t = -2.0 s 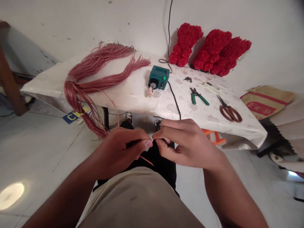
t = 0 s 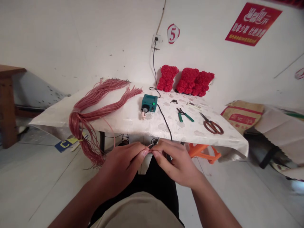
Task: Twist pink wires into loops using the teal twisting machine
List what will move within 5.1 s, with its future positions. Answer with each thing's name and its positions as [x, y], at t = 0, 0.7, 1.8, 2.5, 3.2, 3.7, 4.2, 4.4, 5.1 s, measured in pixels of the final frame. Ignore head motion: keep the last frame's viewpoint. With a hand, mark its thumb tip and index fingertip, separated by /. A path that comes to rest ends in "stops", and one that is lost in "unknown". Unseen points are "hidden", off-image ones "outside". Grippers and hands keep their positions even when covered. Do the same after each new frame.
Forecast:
single pink wire: [148, 149] [152, 153] [150, 156] [151, 160] [146, 151] [145, 153] [142, 153] [142, 155] [148, 156]
left hand: [145, 150]/[147, 159] [147, 152]/[146, 163] [146, 157]/[143, 168] [145, 160]/[143, 170] [143, 153]/[145, 164] [142, 153]/[142, 165] [137, 154]/[139, 165] [139, 156]/[139, 168] [143, 160]/[150, 157]
right hand: [155, 153]/[153, 158] [160, 157]/[152, 156] [164, 159]/[162, 165] [168, 161]/[165, 168] unknown

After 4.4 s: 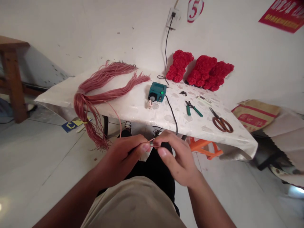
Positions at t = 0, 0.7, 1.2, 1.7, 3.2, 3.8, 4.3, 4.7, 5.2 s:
single pink wire: [150, 142] [156, 145] [160, 147] [159, 150] [157, 157] [157, 156] [159, 156] [154, 147] [153, 146]
left hand: [147, 144]/[146, 155] [151, 148]/[157, 146] [152, 148]/[162, 146] [153, 150]/[157, 153] [154, 155]/[146, 167] [153, 154]/[146, 166] [155, 154]/[149, 165] [154, 147]/[151, 158] [150, 145]/[149, 156]
right hand: [159, 148]/[155, 148] [161, 148]/[160, 153] [164, 147]/[161, 151] [166, 148]/[164, 153] [162, 156]/[168, 166] [161, 156]/[167, 164] [165, 154]/[171, 163] [172, 140]/[168, 150] [156, 143]/[159, 152]

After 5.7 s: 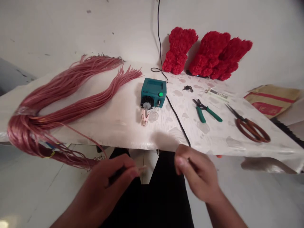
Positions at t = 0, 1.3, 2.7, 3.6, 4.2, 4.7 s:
single pink wire: [107, 156] [114, 110] [121, 112] [122, 109] stops
left hand: [136, 167]/[133, 180] [133, 95]/[131, 101] [138, 97]/[136, 104] stops
right hand: [175, 159]/[179, 175] [166, 89]/[174, 98] [168, 92]/[167, 92] stops

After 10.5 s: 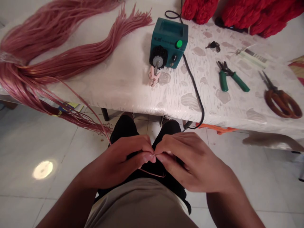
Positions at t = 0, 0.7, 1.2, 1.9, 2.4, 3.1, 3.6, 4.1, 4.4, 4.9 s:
single pink wire: [140, 168] [109, 135] [98, 119] [106, 117] [111, 116] [114, 115] [114, 114] [116, 114] stops
left hand: [150, 153]/[149, 167] [149, 135]/[149, 146] [136, 109]/[141, 120] [141, 102]/[144, 111] [144, 92]/[148, 97] [147, 89]/[150, 95] [148, 90]/[149, 93] [147, 89]/[150, 94] stops
right hand: [161, 153]/[161, 161] [161, 133]/[159, 139] [158, 74]/[149, 72] [157, 69]/[152, 72] [156, 70]/[152, 71] [157, 74]/[150, 71] [156, 76]/[149, 72] [155, 75]/[151, 75] [155, 75]/[149, 72] [170, 70]/[162, 56]

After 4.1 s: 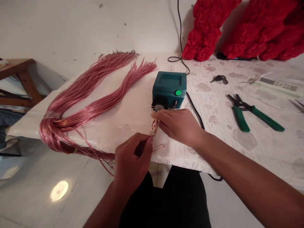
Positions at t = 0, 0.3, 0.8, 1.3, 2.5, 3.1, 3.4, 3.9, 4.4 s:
single pink wire: [113, 175] [114, 175] [114, 175] [107, 173] [83, 224] [84, 212] outside outside outside
left hand: [148, 139]/[151, 144] [148, 139]/[152, 144] [148, 140]/[150, 146] [144, 147]/[147, 153] [136, 214]/outside [132, 216]/outside [126, 214]/[130, 226] [125, 201]/[127, 213] outside
right hand: [158, 120]/[154, 119] [159, 120]/[153, 117] [172, 118]/[162, 107] [178, 109]/[172, 109] [152, 219]/outside [161, 211]/[160, 224] outside outside outside

